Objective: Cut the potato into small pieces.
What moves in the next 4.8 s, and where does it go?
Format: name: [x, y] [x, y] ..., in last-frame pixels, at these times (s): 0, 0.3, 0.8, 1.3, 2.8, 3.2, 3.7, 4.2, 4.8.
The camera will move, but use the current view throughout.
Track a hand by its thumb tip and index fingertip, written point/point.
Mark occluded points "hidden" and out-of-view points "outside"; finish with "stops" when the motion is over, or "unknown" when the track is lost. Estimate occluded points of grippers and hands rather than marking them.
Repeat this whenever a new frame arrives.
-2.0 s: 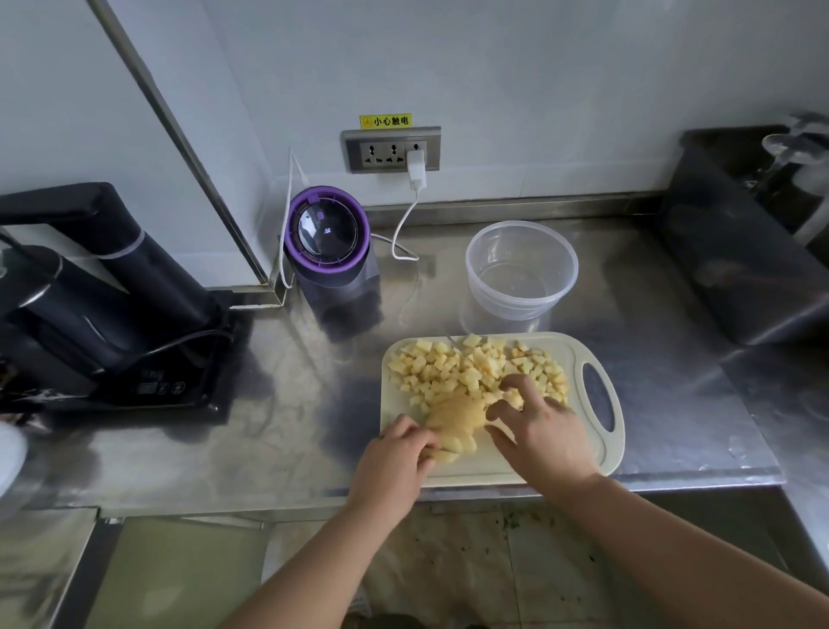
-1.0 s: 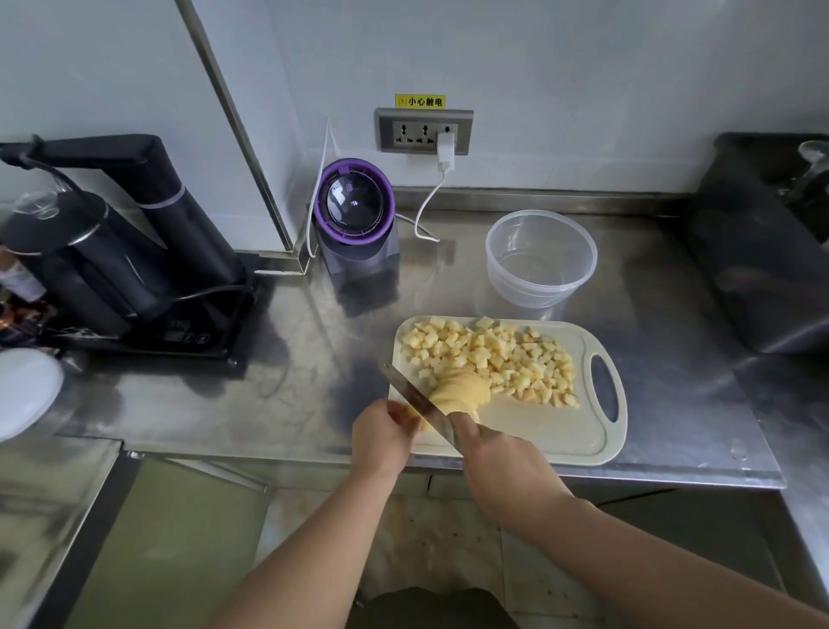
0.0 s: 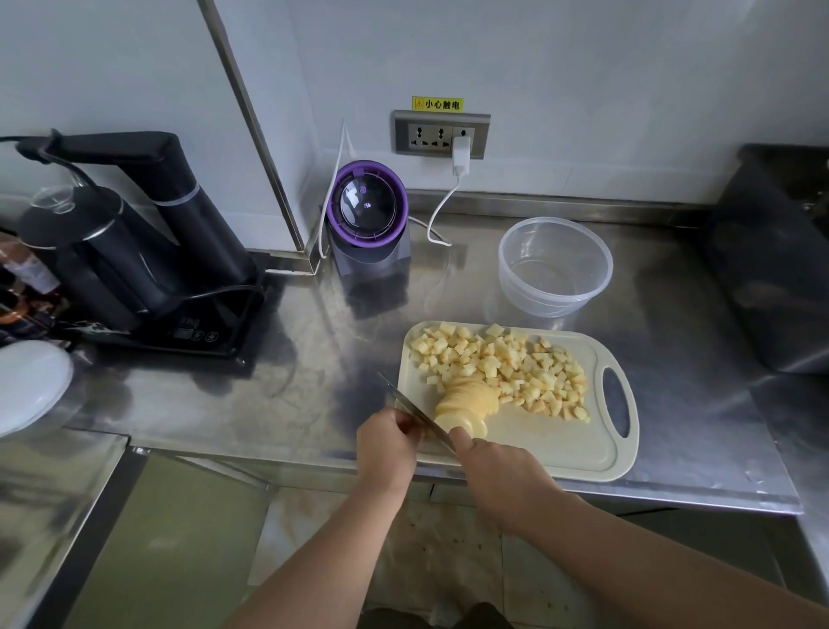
steel kitchen cleaver: [425, 418] [436, 415] [436, 425] [438, 427] [431, 427] [434, 427] [472, 391] [496, 388] [511, 405]
peeled potato end piece: [411, 425] [418, 425] [417, 431] [418, 431] [417, 433] [418, 433] [430, 427] [452, 434] [455, 431]
left hand: [420, 422]/[422, 425] [424, 422]/[426, 425] [425, 429]/[424, 426] [425, 425]/[422, 430] [425, 425]/[426, 434] [419, 428]/[422, 431] [425, 424]/[425, 400] [449, 427]/[443, 415] [436, 470]/[443, 443]
right hand: [479, 463]/[456, 439] [491, 460]/[466, 437] [490, 469]/[466, 436] [493, 472]/[468, 436] [477, 478]/[458, 441] [483, 475]/[461, 442] [515, 439]/[502, 400] [533, 438]/[528, 396] [555, 453]/[542, 417]

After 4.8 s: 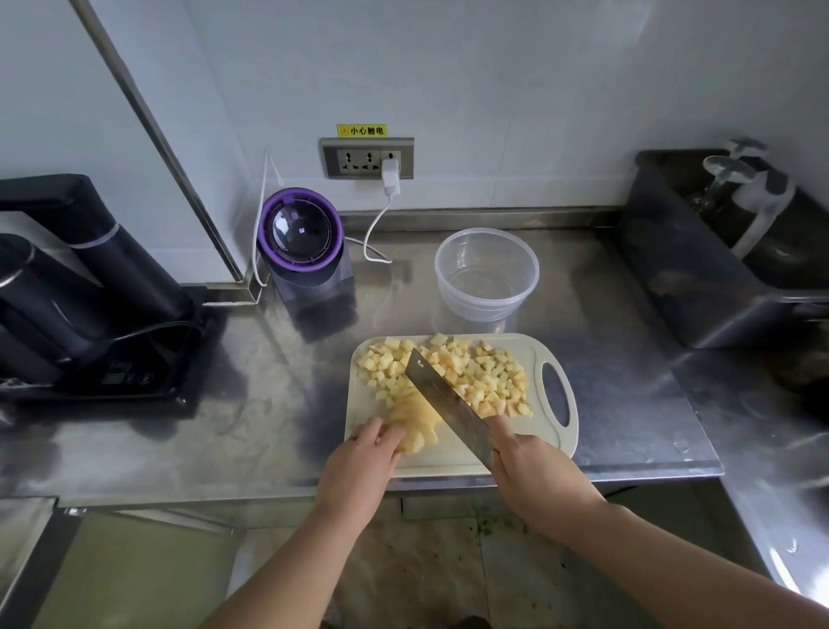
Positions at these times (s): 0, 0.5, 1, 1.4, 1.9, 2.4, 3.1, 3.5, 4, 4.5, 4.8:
steel kitchen cleaver: [453, 409] [462, 412] [514, 422] [512, 448] [505, 454] [502, 449] [529, 420] [485, 402] [488, 413] [486, 429] [461, 428]
stack of potato slices: [414, 418] [414, 418] [414, 418] [414, 418] [414, 418] [414, 418] [414, 418] [414, 418] [414, 418] [414, 418] [392, 406]
peeled potato end piece: [407, 442] [406, 444] [467, 429] [463, 436] [456, 437] [458, 433] [480, 418] hidden hidden hidden hidden
thick potato slice: hidden hidden hidden hidden hidden hidden hidden [405, 438] [407, 440] [438, 464] [418, 446]
left hand: [392, 484]/[395, 456] [402, 466]/[399, 454] [469, 426]/[469, 421] [470, 436]/[455, 422] [466, 435]/[450, 426] [466, 433]/[452, 428] [469, 410]/[467, 396] [400, 447]/[392, 421] [406, 442]/[396, 426] [441, 461]/[439, 446] [418, 444]/[416, 428]
right hand: [497, 449]/[483, 417] [504, 454]/[492, 421] [562, 463]/[549, 438] [567, 487]/[547, 461] [574, 498]/[543, 472] [578, 491]/[539, 458] [584, 457]/[566, 437] [532, 436]/[521, 413] [528, 446]/[519, 416] [542, 470]/[519, 453] [522, 469]/[491, 437]

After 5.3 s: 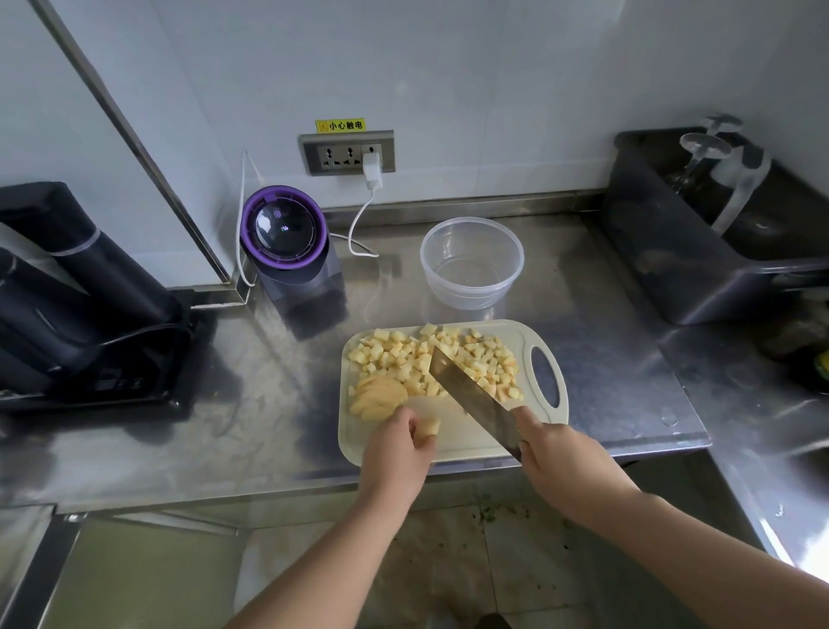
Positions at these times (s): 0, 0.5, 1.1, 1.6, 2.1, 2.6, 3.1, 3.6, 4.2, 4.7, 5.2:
steel kitchen cleaver: [478, 403] [475, 434] [465, 426] [462, 425] [462, 426] [462, 430] [462, 431] [454, 433] [494, 381] [501, 389] [484, 429]
thick potato slice: [426, 425] [429, 429] [437, 424] [438, 424] [438, 424] [437, 426] [435, 427] [435, 428] [444, 425] stops
left hand: [434, 426]/[420, 412] [435, 436]/[421, 411] [434, 417]/[431, 415] [435, 419]/[437, 420] [435, 418]/[439, 422] [432, 420]/[439, 416] [432, 420]/[429, 416] [426, 422]/[428, 416] [433, 416]/[447, 384] [453, 422]/[445, 403] [455, 425]/[441, 413]
right hand: [528, 442]/[512, 412] [533, 476]/[512, 456] [536, 468]/[498, 442] [533, 461]/[501, 442] [532, 462]/[493, 434] [522, 474]/[492, 445] [529, 473]/[498, 452] [517, 478]/[485, 445] [550, 426]/[533, 401] [553, 428]/[538, 403] [562, 474]/[524, 448]

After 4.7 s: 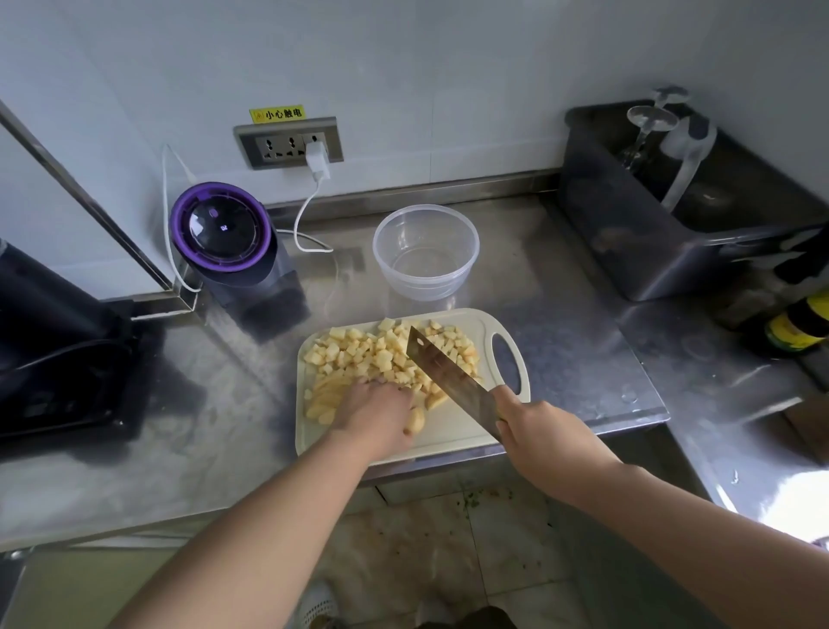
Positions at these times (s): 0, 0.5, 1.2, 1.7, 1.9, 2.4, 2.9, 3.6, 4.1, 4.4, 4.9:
steel kitchen cleaver: [457, 383] [443, 425] [444, 419] [434, 433] [431, 436] [453, 411] [440, 427] [438, 417] [436, 413] [434, 413] [426, 415]
left hand: [414, 419]/[406, 399] [415, 422]/[401, 411] [413, 421]/[403, 413] [402, 426]/[393, 421] [400, 425]/[392, 421] [405, 407]/[403, 400] [340, 397]/[339, 383] [333, 416]/[319, 393] [326, 418]/[320, 397] [326, 421]/[319, 409] [330, 419]/[322, 390]
right hand: [510, 418]/[495, 394] [521, 464]/[483, 441] [516, 460]/[484, 440] [513, 472]/[479, 455] [510, 480]/[469, 443] [521, 451]/[498, 433] [499, 453]/[478, 437] [486, 432]/[475, 422] [472, 430]/[464, 414] [472, 429]/[465, 413] [467, 434]/[455, 411]

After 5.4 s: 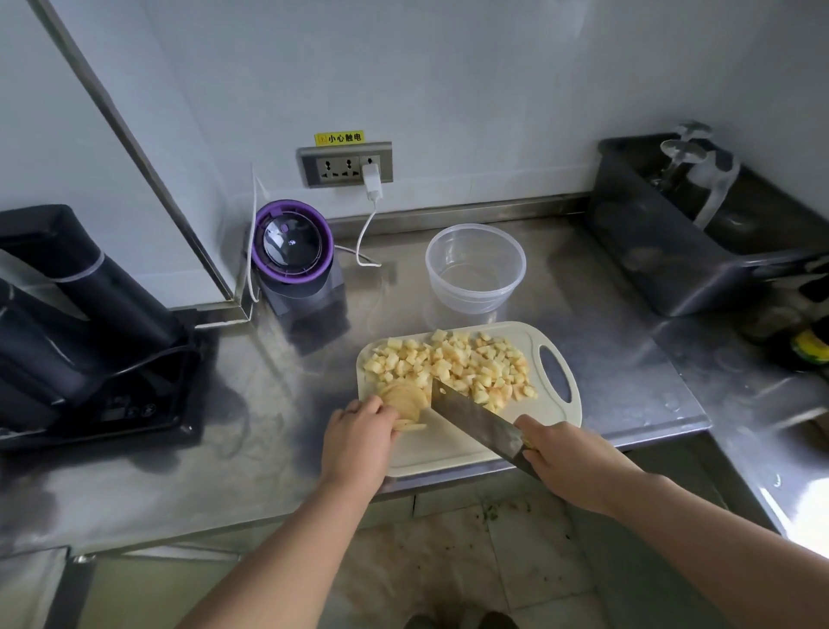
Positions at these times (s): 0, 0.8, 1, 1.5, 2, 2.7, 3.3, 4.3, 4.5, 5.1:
steel kitchen cleaver: [483, 424] [494, 430] [496, 432] [488, 437] [487, 431] [475, 430] [474, 432] [474, 439] [469, 437] [478, 444]
small bunch of potato slices: [409, 424] [447, 428] [455, 426] [454, 424] [457, 427] [455, 428] [456, 430] stops
left hand: [400, 420]/[397, 406] [455, 441]/[437, 398] [467, 437]/[437, 401] [461, 427]/[455, 422] [450, 424]/[448, 420] [452, 419]/[446, 414] [443, 422]/[443, 414] [447, 428]/[443, 420] [446, 428]/[443, 421] [441, 425]/[441, 420]
right hand: [527, 449]/[517, 432] [544, 470]/[533, 455] [543, 464]/[531, 456] [550, 486]/[519, 461] [554, 481]/[527, 464] [540, 484]/[506, 445] [538, 487]/[501, 443] [530, 489]/[499, 449] [530, 492]/[498, 445] [542, 500]/[511, 465]

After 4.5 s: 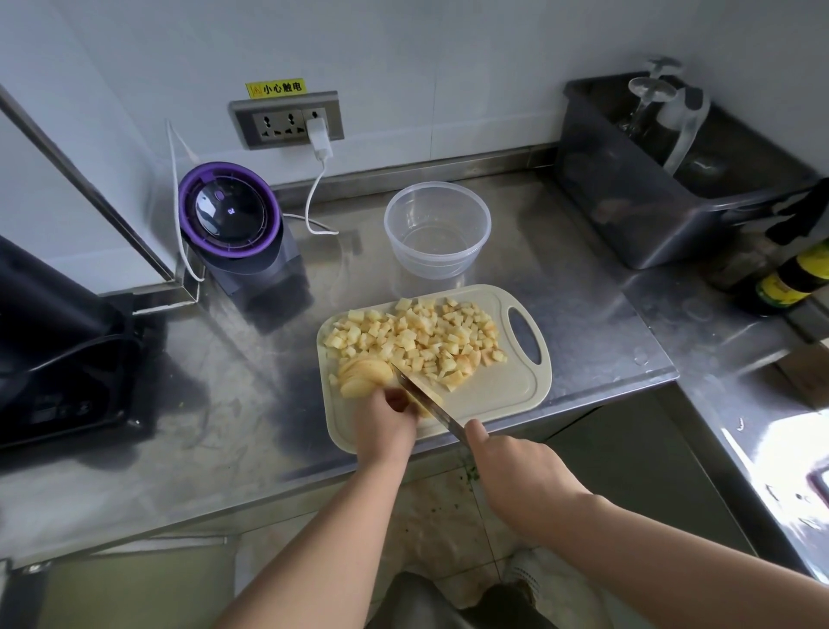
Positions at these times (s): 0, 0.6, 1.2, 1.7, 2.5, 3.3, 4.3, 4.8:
steel kitchen cleaver: [435, 409] [445, 415] [486, 351] [498, 344] [494, 354] [459, 410] [448, 405] [444, 405]
left hand: [413, 400]/[410, 394] [407, 397]/[407, 392] [419, 379]/[431, 372] [424, 340]/[434, 326] [431, 403]/[427, 371] [424, 414]/[407, 393] [423, 402]/[410, 387] [422, 403]/[410, 385]
right hand: [499, 459]/[466, 414] [511, 466]/[479, 433] [533, 390]/[522, 374] [541, 387]/[534, 370] [536, 393]/[527, 375] [522, 460]/[491, 430] [519, 458]/[484, 419] [512, 463]/[473, 409]

